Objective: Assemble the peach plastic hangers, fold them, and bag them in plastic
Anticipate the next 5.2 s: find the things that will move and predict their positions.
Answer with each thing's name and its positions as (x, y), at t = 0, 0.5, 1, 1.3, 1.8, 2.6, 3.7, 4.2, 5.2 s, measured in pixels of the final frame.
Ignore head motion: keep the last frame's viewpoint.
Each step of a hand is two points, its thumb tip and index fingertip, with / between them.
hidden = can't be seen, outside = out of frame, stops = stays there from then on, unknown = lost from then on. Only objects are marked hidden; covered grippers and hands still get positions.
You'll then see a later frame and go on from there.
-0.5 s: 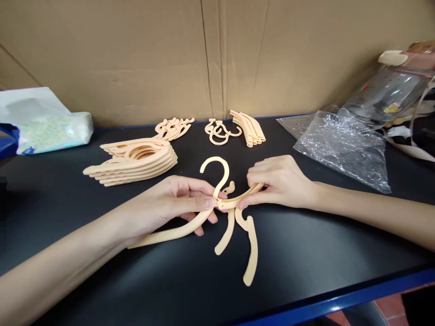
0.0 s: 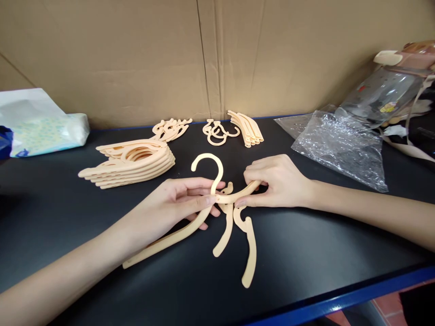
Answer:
peach folding hanger with hook: (213, 198) (211, 187) (223, 159) (239, 178) (246, 187) (229, 168) (230, 168) (229, 171) (232, 172)
peach curved hanger arm: (241, 194) (238, 186) (246, 165) (261, 161) (256, 178) (218, 153) (222, 157) (221, 157) (229, 155)
peach notched hanger end piece: (228, 225) (228, 225) (228, 225) (228, 225) (228, 225) (228, 225) (226, 222) (228, 200) (185, 188)
left hand: (223, 197)/(231, 188) (218, 183)/(226, 180) (212, 191)/(217, 176) (213, 203)/(230, 191) (218, 211)/(235, 201) (214, 196)/(227, 185) (229, 223)/(223, 208) (211, 213)/(226, 206) (201, 181)/(177, 206)
right hand: (232, 204)/(262, 192) (229, 188)/(267, 185) (235, 176)/(250, 172) (249, 157)/(245, 145) (245, 167)/(230, 134) (235, 195)/(229, 175) (238, 178)/(233, 174) (236, 189)/(234, 188) (243, 184)/(243, 185)

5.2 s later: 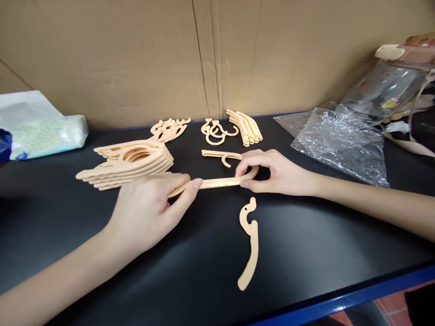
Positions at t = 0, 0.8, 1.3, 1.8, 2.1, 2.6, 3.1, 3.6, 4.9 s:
peach folding hanger with hook: (230, 172) (226, 176) (228, 178) (236, 182) (238, 184) (241, 184) (230, 181) (232, 186) (220, 194)
peach curved hanger arm: (227, 155) (223, 160) (223, 161) (226, 154) (226, 153) (227, 151) (229, 148) (234, 173) (237, 197)
peach notched hanger end piece: (182, 188) (192, 191) (192, 200) (183, 216) (192, 199) (228, 201) (208, 211) hidden hidden
left hand: (198, 181)/(175, 207) (208, 194)/(188, 206) (215, 206)/(193, 201) (199, 222)/(202, 233) (197, 215)/(216, 223) (216, 208)/(231, 196) (220, 217)/(230, 202) (200, 191)/(216, 182) (206, 190)/(207, 182)
right hand: (241, 183)/(242, 185) (243, 192)/(241, 188) (243, 192)/(240, 189) (240, 177)/(235, 183) (243, 174)/(233, 178) (248, 176)/(231, 182) (242, 183)/(231, 174) (244, 174)/(233, 179) (247, 232)/(257, 208)

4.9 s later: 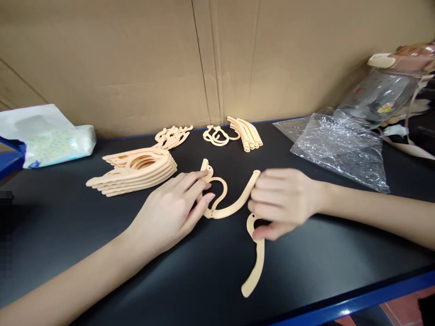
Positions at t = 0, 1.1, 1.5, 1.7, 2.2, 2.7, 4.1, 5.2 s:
peach folding hanger with hook: (223, 199) (219, 191) (208, 195) (206, 194) (204, 198) (207, 199) (211, 200) (231, 216)
peach curved hanger arm: (240, 202) (229, 203) (237, 221) (237, 222) (243, 223) (251, 234) (251, 236) (238, 245)
peach notched hanger end piece: (260, 250) (270, 191) (266, 192) (269, 199) (274, 214) (270, 230) (271, 232) (279, 221)
left hand: (210, 195)/(211, 188) (225, 211)/(233, 198) (235, 226)/(240, 219) (233, 224)/(240, 222) (233, 228)/(239, 225) (241, 235)/(243, 237) (237, 232)/(242, 240) (230, 220)/(240, 200)
right hand: (250, 236)/(259, 212) (253, 207)/(244, 187) (252, 204)/(256, 202) (251, 211)/(254, 208) (258, 229)/(274, 225) (259, 230)/(277, 236) (264, 231)/(276, 244) (280, 278)/(285, 219)

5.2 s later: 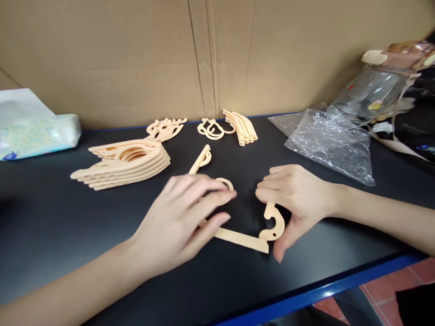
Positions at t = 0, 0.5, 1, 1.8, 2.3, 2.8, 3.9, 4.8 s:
peach folding hanger with hook: (224, 208) (218, 231) (212, 220) (217, 214) (223, 204) (242, 211) (236, 197) (210, 201)
peach curved hanger arm: (231, 236) (223, 258) (219, 250) (234, 230) (244, 220) (268, 206) (236, 179) hidden
peach notched hanger end piece: (271, 213) (265, 234) (263, 236) (260, 189) (243, 201) hidden hidden hidden
left hand: (224, 212)/(233, 193) (221, 199)/(207, 197) (211, 185)/(211, 184) (208, 185)/(207, 179) (198, 183)/(206, 177) (192, 187)/(210, 181) (218, 211)/(223, 197) (200, 218)/(216, 192)
right hand: (270, 265)/(277, 211) (263, 289)/(271, 232) (259, 260)/(266, 240) (257, 223)/(264, 204) (271, 216)/(252, 217) (263, 185)/(248, 197) (253, 199)/(247, 188) (254, 207)/(239, 192)

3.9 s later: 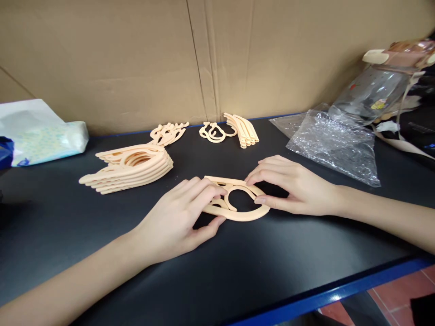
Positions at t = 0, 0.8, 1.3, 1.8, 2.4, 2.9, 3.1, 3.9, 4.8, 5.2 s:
peach folding hanger with hook: (238, 200) (212, 204) hidden hidden (121, 214) stops
peach notched hanger end piece: hidden hidden hidden hidden hidden hidden hidden (182, 130) (190, 135) (191, 142)
left hand: (220, 214)/(225, 199) (202, 221)/(218, 195) unknown
right hand: (255, 202)/(249, 190) (256, 210)/(241, 194) (257, 209)/(244, 201) (257, 209)/(244, 201) (256, 206)/(244, 199) (219, 167)/(214, 163) (200, 148)/(194, 146) (187, 144)/(187, 141) (194, 152)/(188, 144) (182, 161)/(189, 150)

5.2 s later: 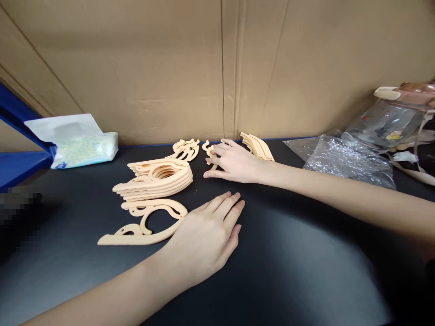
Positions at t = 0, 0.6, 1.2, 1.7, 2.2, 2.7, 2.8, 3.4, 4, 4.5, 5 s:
peach notched hanger end piece: (209, 157) (225, 192) (227, 232) (224, 234) (230, 240) (244, 240) (244, 240) (244, 240) (244, 240) (243, 244) (237, 237)
peach notched hanger end piece: (215, 158) (245, 195) (253, 231) (253, 231) (253, 231) (253, 231) (253, 231) (253, 231) (253, 231) (260, 249) (261, 289)
peach plastic hanger hook: (245, 151) (245, 151) (245, 151) (238, 150) (247, 188) (253, 200) (252, 200) (252, 200) (252, 200) (252, 200) (265, 227)
peach curved hanger arm: hidden hidden hidden hidden (267, 147) (267, 147) (267, 147) (271, 146) (297, 184) (272, 198) (250, 182)
left hand: (237, 224)/(244, 203) (212, 203)/(229, 188) (212, 205)/(231, 195) (205, 205)/(233, 195) (218, 206)/(240, 200) (226, 212)/(249, 207) (228, 213)/(249, 209) (225, 212)/(246, 208) (212, 221)/(245, 207) (224, 221)/(251, 209) (252, 257)/(272, 252)
right hand: (204, 175)/(209, 165) (257, 203)/(244, 200) (241, 167)/(239, 165) (238, 152)/(237, 156) (258, 192)/(260, 193) (274, 147)/(278, 160) (275, 141)/(276, 153) (270, 146)/(269, 147) (294, 185)/(299, 191) (278, 209)/(276, 210) (262, 193)/(247, 186)

